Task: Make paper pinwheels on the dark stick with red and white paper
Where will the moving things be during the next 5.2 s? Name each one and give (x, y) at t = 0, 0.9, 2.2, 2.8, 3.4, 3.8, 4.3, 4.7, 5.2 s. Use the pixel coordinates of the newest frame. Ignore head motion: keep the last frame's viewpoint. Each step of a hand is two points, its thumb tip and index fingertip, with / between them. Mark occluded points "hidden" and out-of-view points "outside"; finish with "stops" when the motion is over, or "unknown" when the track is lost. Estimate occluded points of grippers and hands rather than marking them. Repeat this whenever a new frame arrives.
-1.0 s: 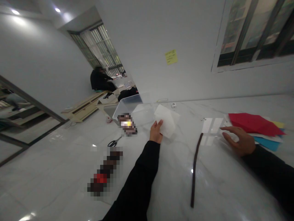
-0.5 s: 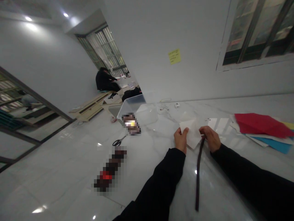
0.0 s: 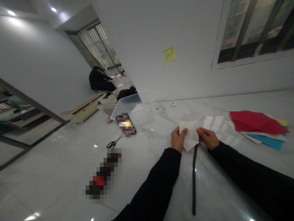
left hand: (188, 129)/(187, 127) (192, 132)/(189, 128) (192, 134)/(185, 122) (190, 133)/(184, 123) (192, 133)/(187, 127) (193, 134)/(189, 129) (191, 132)/(188, 128) (189, 130)/(187, 126) (191, 132)/(187, 127)
right hand: (196, 130)/(196, 135) (194, 132)/(193, 129) (198, 129)/(200, 127) (204, 125)/(201, 130) (195, 132)/(194, 133) (197, 130)/(194, 133) (195, 131)/(194, 133) (195, 131)/(197, 134) (195, 131)/(196, 134)

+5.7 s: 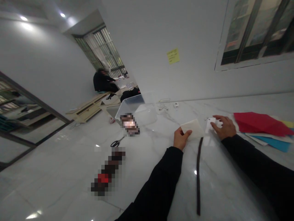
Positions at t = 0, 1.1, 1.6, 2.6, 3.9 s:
right hand: (211, 122)/(212, 117) (213, 118)/(214, 119) (213, 123)/(214, 124) (207, 124)/(207, 123) (198, 134)/(198, 134)

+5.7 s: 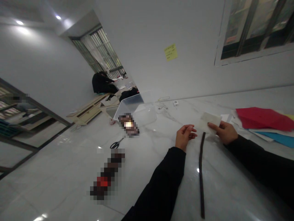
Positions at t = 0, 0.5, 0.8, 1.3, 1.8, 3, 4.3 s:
white folded paper: hidden (235, 118) (228, 121) (215, 127) (212, 127) stops
long dark stick: (201, 174) (201, 174) (201, 174) (187, 156) (194, 148) (194, 151) (189, 159)
left hand: (193, 127)/(194, 128) (198, 132)/(199, 130) (208, 138)/(203, 129) (196, 128)/(191, 123) (202, 128)/(200, 125) (206, 130)/(204, 127) (206, 133)/(205, 129)

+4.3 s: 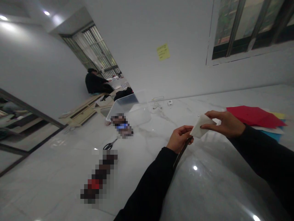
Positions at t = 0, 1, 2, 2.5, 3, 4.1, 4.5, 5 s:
white folded paper: (201, 126) (207, 125) (190, 116) (194, 119) stops
long dark stick: (178, 159) (180, 161) (182, 153) (181, 156) (182, 154) stops
left hand: (195, 133)/(195, 129) (197, 136)/(198, 136) (187, 128)/(186, 128) (190, 133)/(188, 129) stops
right hand: (202, 127)/(201, 122) (206, 125)/(206, 127) (202, 125)/(206, 128) (205, 119)/(208, 111) (201, 128)/(204, 135) (206, 115)/(206, 113) (201, 123)/(198, 126) (202, 124)/(201, 135)

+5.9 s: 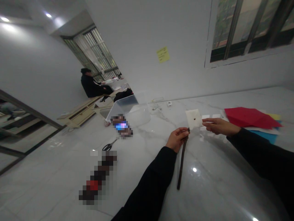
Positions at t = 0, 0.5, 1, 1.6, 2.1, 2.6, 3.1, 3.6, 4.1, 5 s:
right hand: (201, 123)/(200, 121) (201, 126)/(200, 130) (201, 132)/(201, 140) (200, 124)/(200, 120) (204, 139)/(204, 146) (201, 128)/(202, 132) (201, 130)/(204, 137) (202, 126)/(207, 133) (203, 123)/(204, 124) (204, 120)/(203, 123)

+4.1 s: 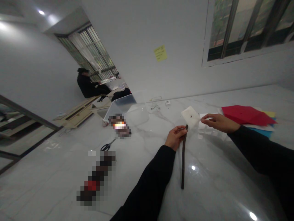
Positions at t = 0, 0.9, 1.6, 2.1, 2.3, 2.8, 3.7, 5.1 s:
white folded paper: (191, 116) (191, 116) (192, 116) (191, 116) (192, 116) (184, 113) (182, 127) (191, 125)
long dark stick: (183, 153) (183, 154) (183, 154) (182, 153) (183, 152) (193, 155) (189, 176) (183, 159)
small metal pin: (191, 116) (191, 116) (192, 116) (191, 116) (192, 115) (184, 113) (182, 127) (192, 154)
left hand: (188, 131)/(185, 129) (189, 132)/(186, 129) (189, 131)/(186, 129) (188, 130)/(185, 128) (188, 130)/(185, 127) (187, 129)/(185, 123) (182, 128)/(183, 127) (181, 124)/(181, 122)
right hand: (201, 121)/(201, 123) (202, 118)/(201, 122) (201, 117)/(201, 124) (201, 115)/(203, 121) (200, 116)/(201, 121) (189, 137)/(191, 143) (186, 133)/(187, 136) (192, 125)/(193, 124)

